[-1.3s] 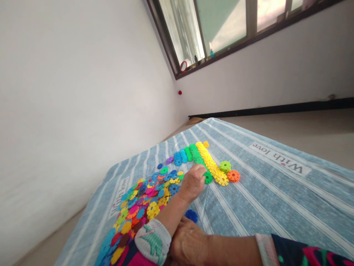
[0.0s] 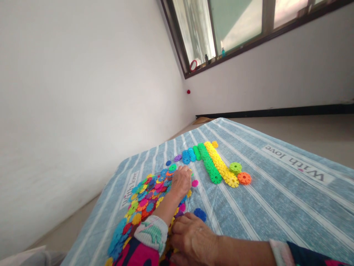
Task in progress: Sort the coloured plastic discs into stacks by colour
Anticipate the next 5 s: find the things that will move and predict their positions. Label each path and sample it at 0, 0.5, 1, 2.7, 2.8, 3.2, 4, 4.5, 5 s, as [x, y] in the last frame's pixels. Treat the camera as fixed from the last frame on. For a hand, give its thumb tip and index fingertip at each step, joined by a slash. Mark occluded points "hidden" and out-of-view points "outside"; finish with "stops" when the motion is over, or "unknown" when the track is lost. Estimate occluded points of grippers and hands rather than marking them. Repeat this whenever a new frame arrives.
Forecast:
left hand: [189, 176]/[192, 179] [194, 159]/[197, 161] [197, 157]/[199, 158] [182, 172]/[182, 178] [180, 172]/[181, 177] [177, 171]/[178, 175] [173, 177]/[177, 175] [186, 177]/[184, 181] [190, 164]/[190, 170]
right hand: outside/[177, 249] [164, 265]/[170, 245] [162, 258]/[168, 241] outside/[177, 251] outside/[177, 250] outside/[177, 251] outside/[177, 250] outside/[177, 251] outside/[176, 249]

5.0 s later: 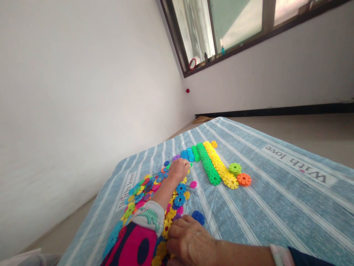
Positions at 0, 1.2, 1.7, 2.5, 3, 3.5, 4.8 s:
small green plastic disc: [191, 165] [198, 158] stops
left hand: [188, 165]/[188, 171] [196, 162]/[196, 166] [189, 162]/[190, 162] [177, 187]/[180, 184] [177, 185]/[178, 189] [172, 181]/[175, 187] [188, 162]/[192, 162]
right hand: outside/[174, 253] [164, 256]/[165, 246] outside/[173, 253] outside/[176, 258] outside/[176, 259] outside/[175, 257] outside/[172, 252]

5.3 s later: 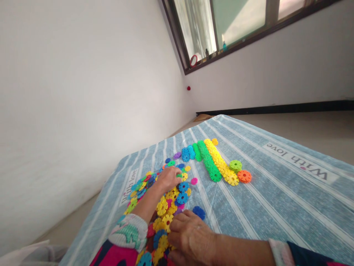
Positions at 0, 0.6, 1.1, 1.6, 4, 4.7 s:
large green plastic disc: [180, 176] [179, 177] [188, 177] [199, 178] [218, 177] [218, 177]
left hand: [179, 179]/[179, 180] [179, 181]/[176, 185] [177, 176]/[176, 183] [194, 175]/[195, 183] [175, 176]/[180, 179] [179, 174]/[184, 170]

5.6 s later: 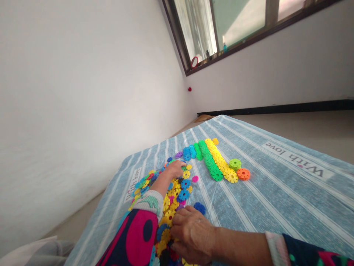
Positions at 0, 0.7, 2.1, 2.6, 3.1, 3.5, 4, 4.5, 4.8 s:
right hand: [171, 253]/[179, 243] [171, 254]/[179, 243] [177, 250]/[170, 237] [171, 252]/[179, 242] [172, 254]/[179, 243] [171, 254]/[179, 242] [171, 258]/[178, 241] [169, 256]/[180, 239] [172, 244]/[180, 238]

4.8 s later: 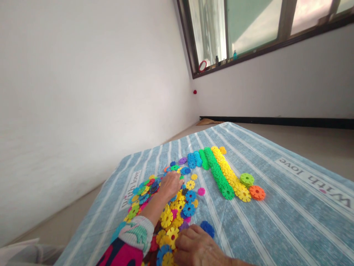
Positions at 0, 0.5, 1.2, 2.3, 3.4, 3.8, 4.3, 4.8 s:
small green plastic disc: [182, 178] [192, 173] [207, 166] [207, 167] [206, 165] [207, 170] stops
left hand: [181, 180]/[180, 183] [179, 176]/[179, 184] [205, 166]/[205, 169] [206, 170]/[204, 166] [206, 170]/[205, 166] [190, 169]/[190, 167] [125, 210]/[125, 209] [122, 214]/[124, 211]
right hand: outside/[181, 260] [173, 265]/[180, 259] [167, 265]/[174, 253] [167, 262]/[173, 253] outside/[172, 253] outside/[180, 259] outside outside

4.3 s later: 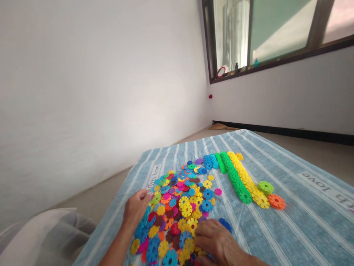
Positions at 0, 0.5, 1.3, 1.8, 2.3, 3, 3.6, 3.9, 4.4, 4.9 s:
large green plastic disc: hidden hidden hidden [174, 198] [174, 198] [183, 192] [185, 191] [187, 190] [186, 189] [230, 188]
right hand: outside/[199, 252] outside/[198, 253] [187, 201]/[185, 189] [179, 221]/[184, 226] [187, 203]/[184, 195] [194, 193]/[195, 196] [196, 192]/[197, 196] [197, 192]/[198, 197] [194, 193]/[196, 195] [239, 182]/[243, 191]

